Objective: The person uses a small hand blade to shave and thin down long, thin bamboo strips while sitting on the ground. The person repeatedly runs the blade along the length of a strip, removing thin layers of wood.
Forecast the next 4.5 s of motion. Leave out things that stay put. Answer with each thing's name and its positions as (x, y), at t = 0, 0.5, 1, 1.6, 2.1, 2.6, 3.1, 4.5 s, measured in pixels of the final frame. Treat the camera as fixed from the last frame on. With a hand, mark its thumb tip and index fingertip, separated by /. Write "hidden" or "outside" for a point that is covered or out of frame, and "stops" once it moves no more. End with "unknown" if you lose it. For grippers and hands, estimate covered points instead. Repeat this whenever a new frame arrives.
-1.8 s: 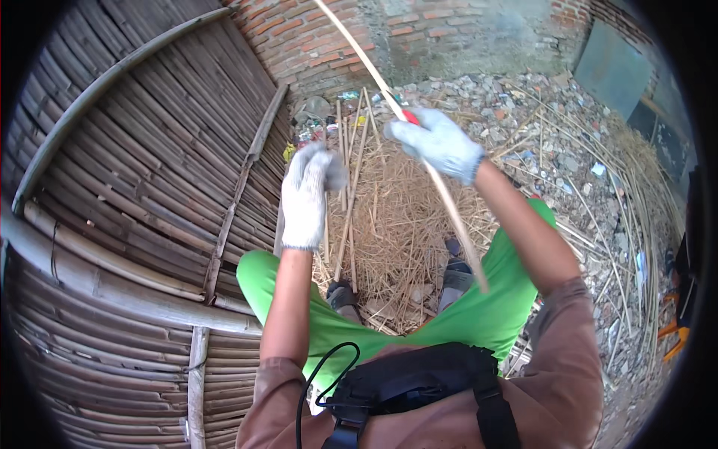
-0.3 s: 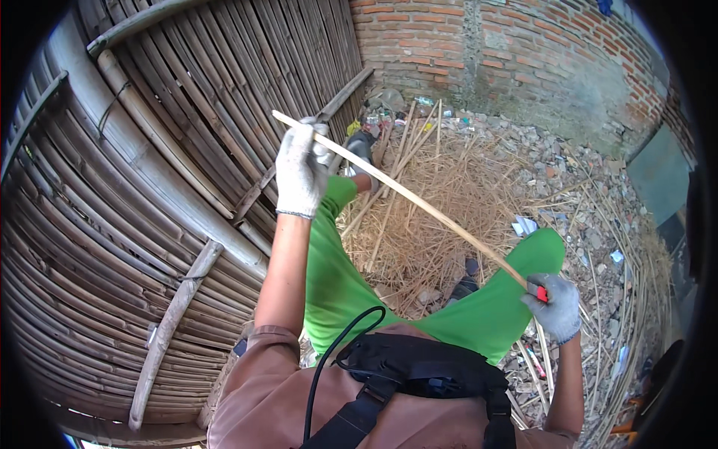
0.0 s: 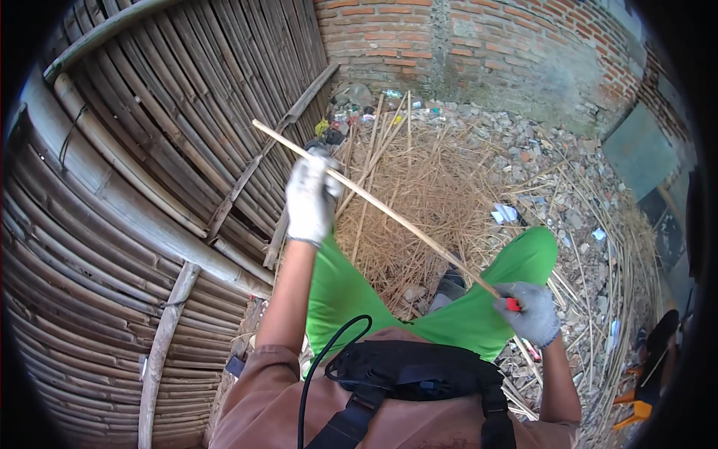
long thin bamboo strip: (381, 208) (452, 164) (417, 202) (370, 301) (373, 291) (374, 285) stops
red-handled utility knife: (510, 304) (479, 202) (459, 163) (405, 251) (417, 251) (393, 275) (393, 279) (387, 276)
left hand: (321, 162)/(326, 156) (439, 250)/(451, 244) (338, 311)/(348, 305) (377, 287)/(383, 295) (368, 290)/(377, 298) (366, 287)/(377, 292) (363, 288)/(375, 293) (358, 293)/(373, 293)
right hand: (498, 303)/(500, 292) (460, 197)/(465, 185) (450, 147)/(445, 158) (394, 245)/(394, 255) (407, 244)/(411, 256) (390, 274)/(399, 283) stops

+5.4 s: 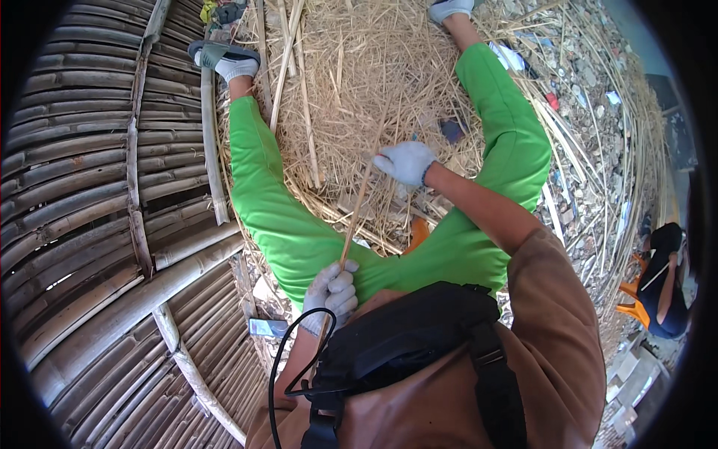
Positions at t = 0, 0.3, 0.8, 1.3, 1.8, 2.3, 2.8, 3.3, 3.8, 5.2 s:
long thin bamboo strip: (352, 230) (353, 221) (355, 219) (354, 222) (358, 226) (358, 242) (345, 244) (334, 224) (326, 223) (321, 211)
red-handled utility knife: (379, 157) (381, 142) (386, 126) (391, 113) (389, 120) (386, 129) (361, 227) (352, 182) hidden hidden
left hand: (334, 264)/(353, 264) (332, 267)/(351, 267) (333, 265)/(352, 270) (319, 299)/(340, 301) (318, 305)/(336, 305) (351, 262)/(363, 263) (336, 254)/(349, 255) (329, 266)/(340, 266) (327, 286)/(337, 277) (323, 292)/(330, 280)
right hand: (374, 161)/(386, 162) (376, 147)/(385, 147) (380, 131)/(389, 132) (387, 116)/(399, 120) (380, 112)/(387, 130) (375, 130)/(380, 136) (354, 235)/(371, 228) (346, 192)/(364, 184) (390, 68)/(405, 76) (374, 18)/(391, 27)

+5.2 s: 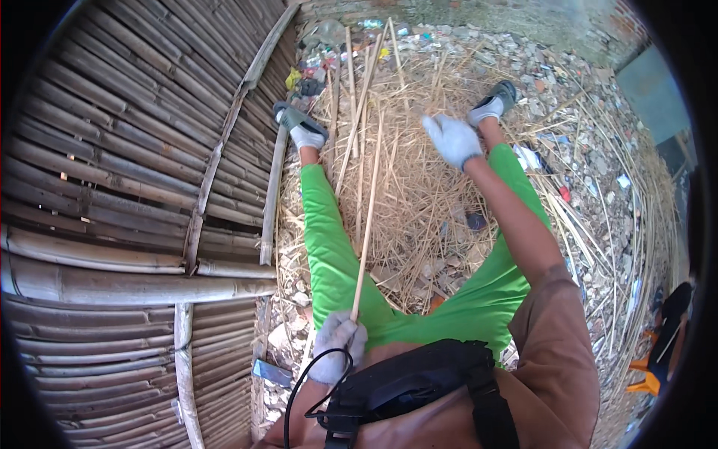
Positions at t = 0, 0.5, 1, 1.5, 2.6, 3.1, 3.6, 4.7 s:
long thin bamboo strip: (363, 258) (361, 258) (372, 249) (357, 258) (365, 238) (360, 249) (385, 245) (353, 234)
red-handled utility knife: hidden (369, 282) (400, 156) (386, 186) (436, 96) (369, 271) (437, 90) (364, 268)
left hand: (350, 323)/(357, 318) (351, 298)/(358, 294) (356, 327)/(359, 323) (346, 306)/(353, 307) (351, 320)/(357, 317) (349, 296)/(357, 301) (357, 334)/(362, 333) (344, 292)/(354, 296)
right hand: (424, 120)/(435, 128) (364, 286)/(383, 279) (393, 166)/(411, 165) (382, 191)/(398, 190) (428, 97)/(438, 101) (363, 281)/(390, 272) (429, 89)/(442, 98) (362, 280)/(377, 264)

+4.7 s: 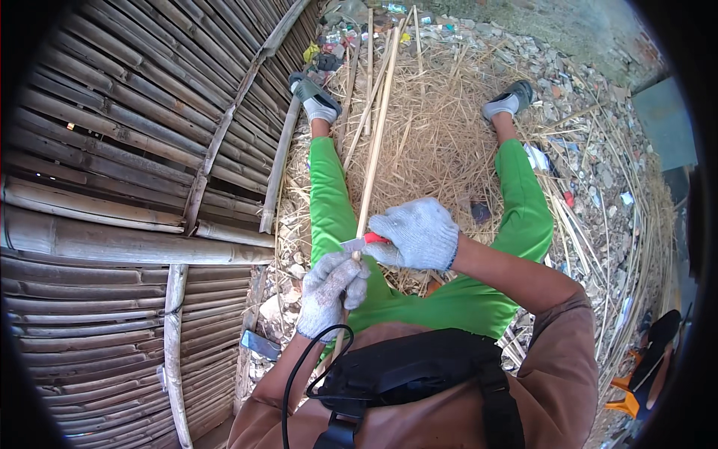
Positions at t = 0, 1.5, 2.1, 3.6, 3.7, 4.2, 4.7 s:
long thin bamboo strip: (366, 202) (399, 216) (419, 225) (417, 213) (417, 216) (380, 256) (379, 261)
red-handled utility knife: (372, 238) (425, 179) (471, 147) (482, 113) (482, 116) (420, 168) (400, 194)
left hand: (350, 260)/(359, 266) (378, 278)/(374, 266) (384, 300)/(388, 290) (352, 314)/(366, 320) (350, 314)/(366, 322) (384, 269)/(381, 263) (378, 253)/(391, 261)
right hand: (369, 250)/(385, 235) (402, 179)/(410, 190) (453, 134)/(442, 145) (464, 103)/(453, 120) (466, 104)/(454, 120) (397, 167)/(406, 183) (379, 186)/(385, 203)

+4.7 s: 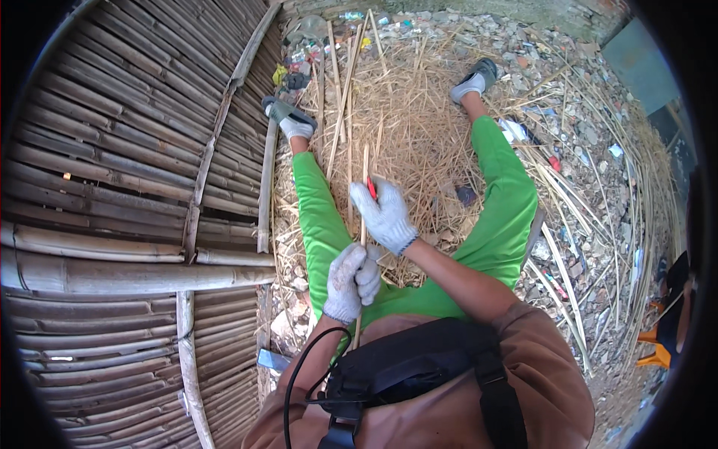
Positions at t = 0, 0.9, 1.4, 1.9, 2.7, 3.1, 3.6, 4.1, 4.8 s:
red-handled utility knife: (371, 189) (374, 259) (381, 226) (381, 237) (388, 260) (397, 227) (398, 229) (394, 234) (377, 271)
left hand: (358, 248)/(374, 254) (356, 285)/(364, 282) (355, 289)/(362, 284) (362, 292)/(369, 288) (366, 292)/(373, 292) (363, 291)/(371, 290) (366, 293)/(374, 293) (367, 294)/(375, 293) (356, 291)/(363, 287)
right hand: (349, 186)/(360, 200) (367, 262)/(384, 254) (368, 251)/(393, 250) (375, 238)/(401, 239) (380, 258)/(408, 261) (384, 239)/(406, 241) (387, 238)/(409, 240) (383, 238)/(405, 241) (370, 277)/(391, 271)

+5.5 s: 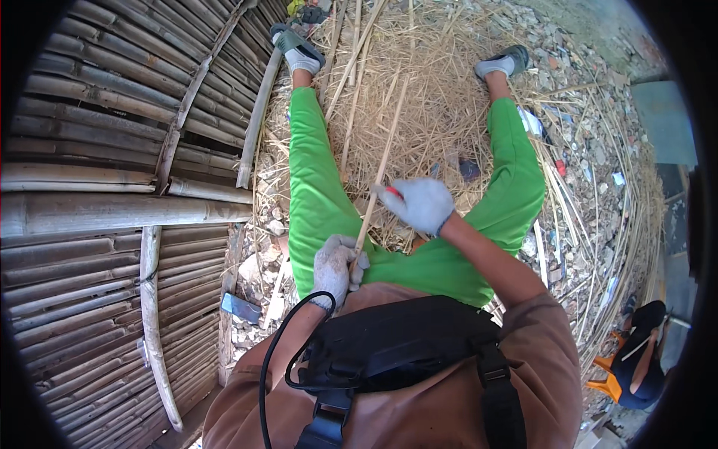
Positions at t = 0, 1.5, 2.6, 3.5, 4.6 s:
long thin bamboo strip: (368, 219) (372, 196) (370, 224) stops
red-handled utility knife: (392, 191) (429, 111) (402, 173) (396, 192) (394, 198)
left hand: (351, 252)/(356, 249) (344, 271)/(348, 263) (372, 218)/(375, 233) (371, 224)/(374, 235) (372, 228)/(374, 239)
right hand: (376, 203)/(401, 210) (419, 118)/(438, 130) (384, 183)/(410, 193) (390, 194)/(409, 199) (389, 192)/(413, 201)

